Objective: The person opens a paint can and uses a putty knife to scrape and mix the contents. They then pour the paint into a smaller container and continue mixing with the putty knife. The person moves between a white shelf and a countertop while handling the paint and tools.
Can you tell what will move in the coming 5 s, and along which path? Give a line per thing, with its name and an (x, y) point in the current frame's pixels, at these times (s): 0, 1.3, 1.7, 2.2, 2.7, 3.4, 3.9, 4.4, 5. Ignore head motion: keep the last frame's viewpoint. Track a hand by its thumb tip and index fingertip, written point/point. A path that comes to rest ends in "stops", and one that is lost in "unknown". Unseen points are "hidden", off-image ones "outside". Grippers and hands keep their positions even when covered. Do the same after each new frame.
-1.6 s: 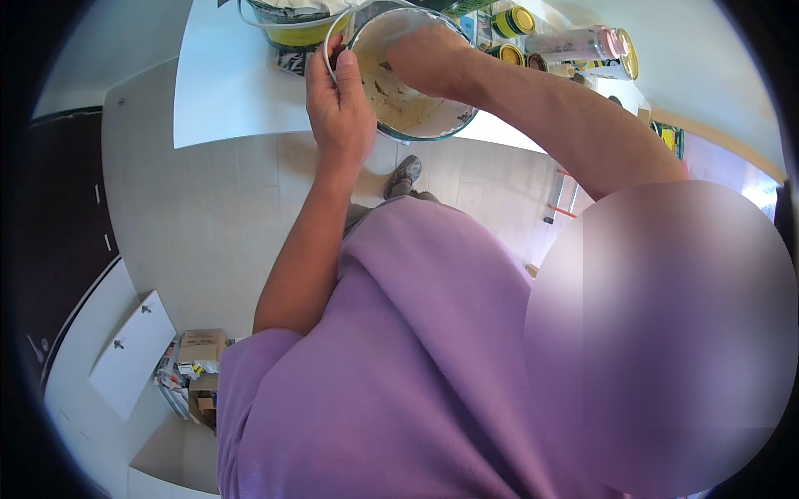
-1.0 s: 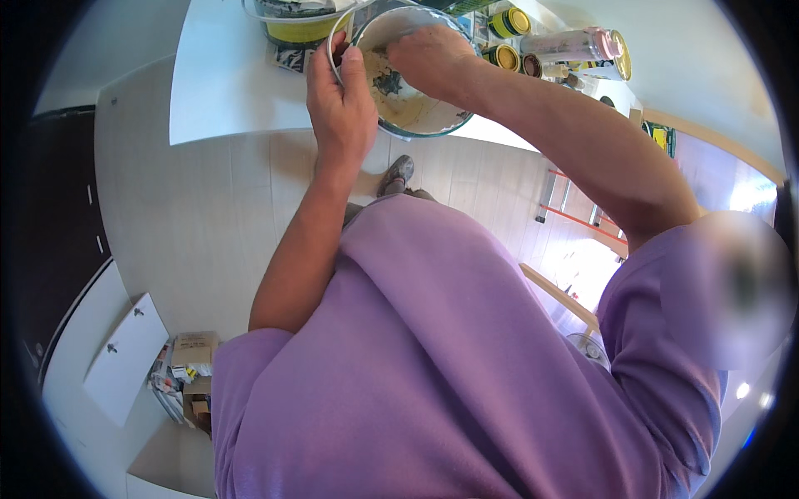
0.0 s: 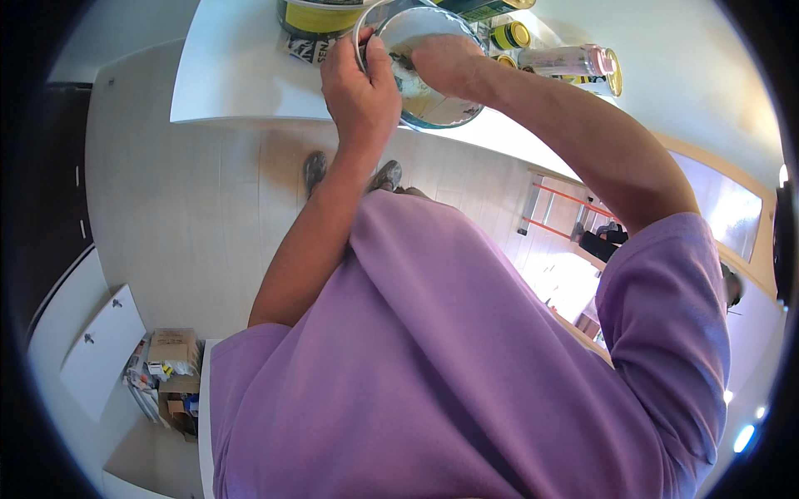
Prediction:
dark metal putty knife: (406, 60) (415, 80) (410, 66) (409, 78) (408, 91) (400, 69) (405, 63) (411, 56) (373, 84)
left hand: (377, 42)/(369, 32) (368, 45)/(364, 35) (367, 46)/(365, 36) (363, 43)/(366, 34) (365, 46)/(369, 36) (358, 46)/(362, 38) (355, 47)/(357, 38) (353, 47)/(355, 39) (360, 47)/(364, 38)
right hand: (443, 76)/(432, 72) (439, 86)/(439, 91) (427, 70)/(425, 73) (381, 73)/(385, 72) (428, 93)/(430, 93) (424, 73)/(420, 72) (403, 87)/(397, 85) (437, 78)/(433, 76) (408, 111)/(412, 109)

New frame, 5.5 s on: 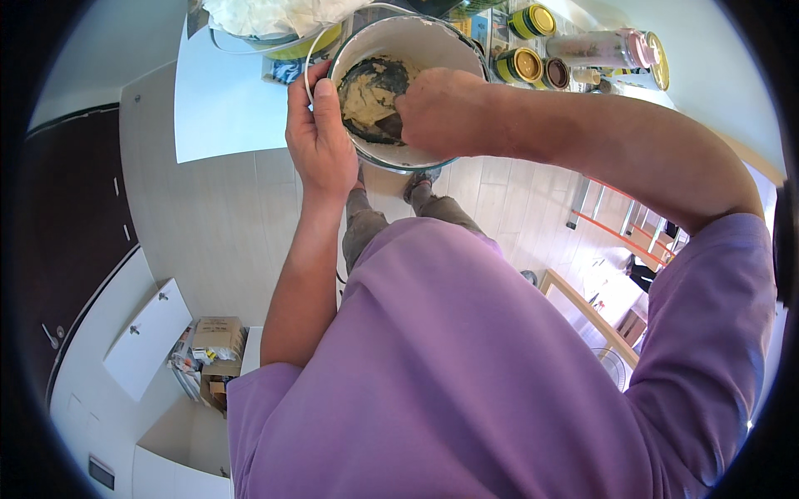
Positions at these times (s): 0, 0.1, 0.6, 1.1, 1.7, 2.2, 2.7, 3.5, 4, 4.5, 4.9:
green paint can with yellow label: (402, 94) (403, 93) (402, 93) (401, 90) (407, 88) (407, 87) (407, 87) (404, 92) (404, 91) (415, 87) (416, 82)
dark metal putty knife: (392, 125) (402, 121) (378, 96) (411, 92) (490, 150) (522, 202) (520, 116) (424, 68) (402, 55) (428, 88) (437, 107)
left hand: (321, 83)/(333, 66) (322, 82)/(334, 65) (318, 80)/(328, 61) (320, 78)/(332, 59) (325, 74)/(331, 63) (322, 76)/(330, 63) (332, 73)/(336, 62) (350, 73)/(340, 63) (358, 74)/(344, 61) stops
right hand: (444, 131)/(437, 130) (453, 123)/(446, 124) (420, 109)/(420, 108) (466, 102)/(459, 101) (529, 203)/(515, 178) (566, 233)/(559, 210) (578, 122)/(558, 95) (452, 81)/(451, 76) (438, 67)/(437, 62) (454, 83)/(452, 80) (452, 95)/(450, 89)

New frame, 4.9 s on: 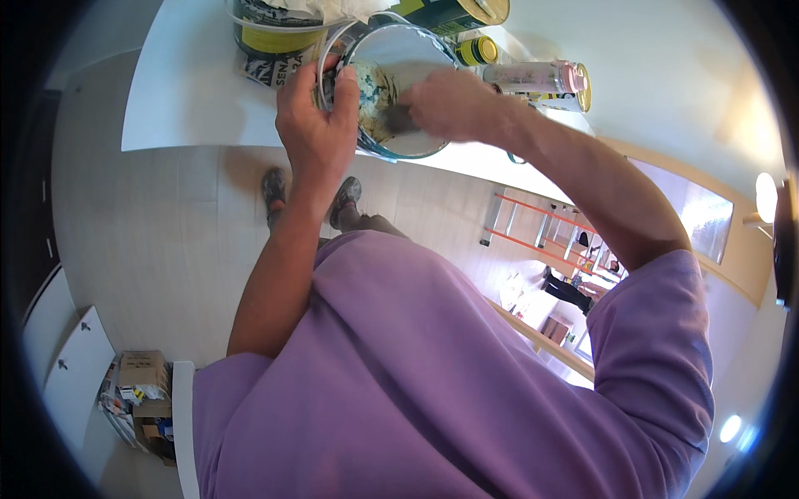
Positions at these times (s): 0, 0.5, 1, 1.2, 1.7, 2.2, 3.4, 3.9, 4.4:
green paint can with yellow label: (397, 90) (393, 105) (372, 101) (376, 103) (376, 109) (374, 100) (375, 103) (370, 103) (362, 106)
dark metal putty knife: (399, 119) (424, 108) (393, 96) (383, 95) (397, 82) hidden (391, 85) (381, 83) hidden
left hand: (352, 75)/(336, 63) (321, 116)/(322, 111) (344, 31)/(340, 39) (348, 34)/(337, 56) (344, 58)/(344, 69) (339, 43)/(333, 72) (340, 48)/(329, 79) (334, 44)/(332, 72) (324, 46)/(319, 75)
right hand: (417, 108)/(412, 103) (450, 110)/(450, 100) (422, 115)/(414, 114) (408, 114)/(400, 110) (398, 104)/(396, 102) (365, 102)/(362, 103) (389, 115)/(386, 116) (386, 123)/(387, 125) (368, 102)/(360, 112)

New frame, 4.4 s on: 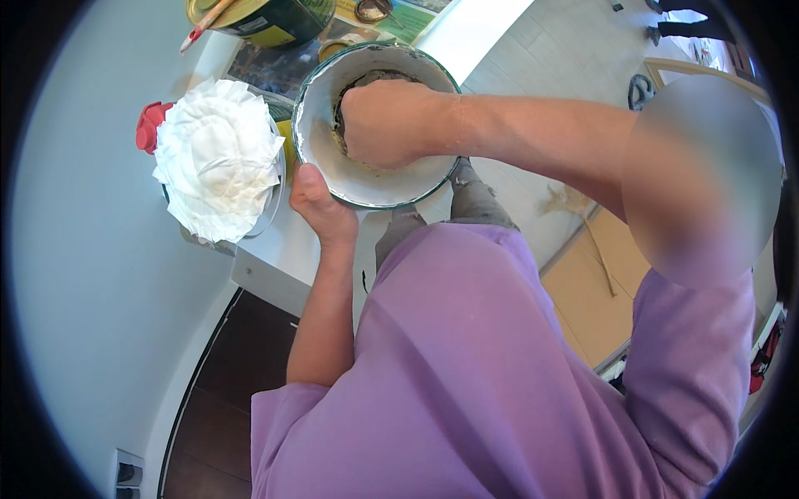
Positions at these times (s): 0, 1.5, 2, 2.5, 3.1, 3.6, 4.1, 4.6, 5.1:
green paint can with yellow label: (378, 125) (383, 120) (384, 121) (378, 123) (380, 124) (377, 122) (381, 109) stops
dark metal putty knife: hidden hidden (383, 150) (395, 149) (396, 109) (419, 117) (407, 95) (409, 85) (403, 72)
left hand: (301, 166)/(332, 151) (314, 159)/(330, 134) (322, 158)/(330, 130) (330, 149)/(321, 119) (335, 145)/(332, 112) (339, 136)/(332, 109) (342, 128)/(323, 105) stops
right hand: (373, 136)/(382, 138) (382, 157)/(392, 154) (403, 151)/(417, 150) (418, 147)/(428, 145) (425, 118)/(431, 112) (441, 110)/(447, 107) (428, 93)/(438, 88) (431, 91)/(443, 83) (424, 76)/(441, 71)

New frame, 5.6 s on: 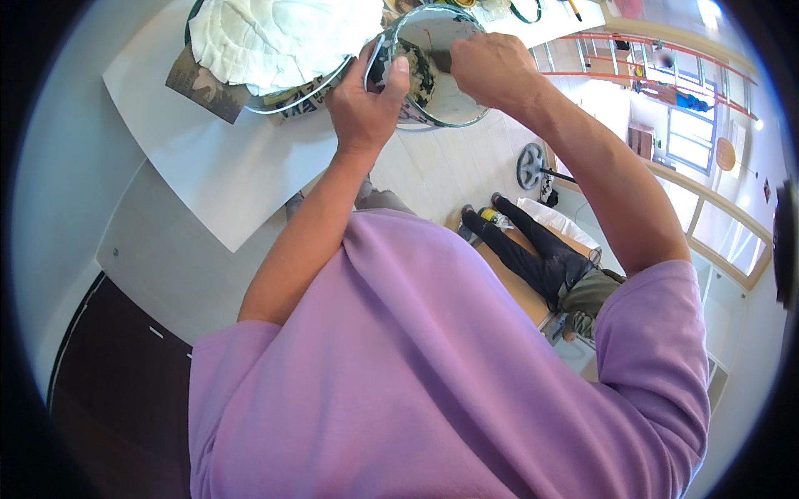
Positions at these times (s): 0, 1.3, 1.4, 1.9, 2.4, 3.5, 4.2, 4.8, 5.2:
green paint can with yellow label: (433, 67) (436, 69) (435, 67) (434, 67) (437, 68) (439, 69) (448, 92) (419, 123) (414, 129)
dark metal putty knife: (443, 61) (449, 57) (438, 91) (440, 87) (450, 57) (469, 67) (493, 130) (445, 144) hidden
left hand: (404, 60)/(379, 42) (404, 61)/(379, 43) (404, 59)/(377, 41) (403, 60)/(382, 42) (408, 57)/(386, 39) (403, 54)/(381, 36) (469, 111)/(455, 79) (446, 130)/(435, 106) (468, 197)/(470, 167)
right hand: (463, 71)/(468, 74) (466, 67)/(477, 69) (464, 71)/(474, 74) (468, 73)/(476, 75) (478, 59)/(479, 61) (486, 83)/(484, 81) (509, 137)/(498, 116) (468, 167)/(468, 143) (459, 185)/(462, 166)

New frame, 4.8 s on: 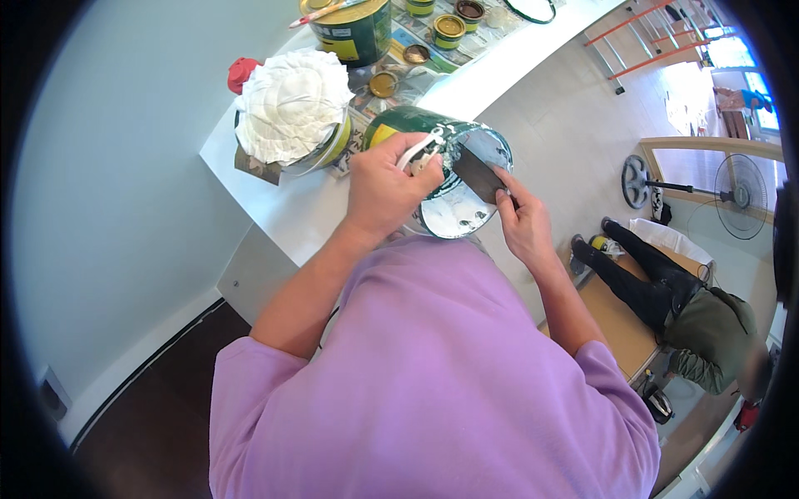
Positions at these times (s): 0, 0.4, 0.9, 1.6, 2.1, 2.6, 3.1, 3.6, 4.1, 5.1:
green paint can with yellow label: (437, 160) (443, 166) (492, 187) (479, 183) (487, 186) (548, 180) (593, 196) (581, 252) (605, 354) (642, 398)
dark metal putty knife: (479, 176) hidden hidden (526, 211) (531, 219) (579, 212) (603, 212) (575, 280) (595, 376) (635, 409)
left hand: (444, 160)/(436, 142) (483, 220)/(476, 190) (536, 271)/(535, 239) (404, 85)/(406, 83) (373, 121)/(357, 109) (423, 180)/(419, 199) (474, 151)/(460, 160) (568, 144)/(557, 140) (665, 351)/(664, 351) (649, 416)/(650, 411)
right hand: (506, 195)/(504, 171) (510, 215)/(513, 196) (550, 231)/(543, 222) (533, 216)/(532, 216) (540, 226)/(538, 228) (588, 224)/(583, 226) (606, 230)/(602, 229) (567, 296)/(561, 297) (588, 383)/(580, 383) (627, 417)/(626, 417)

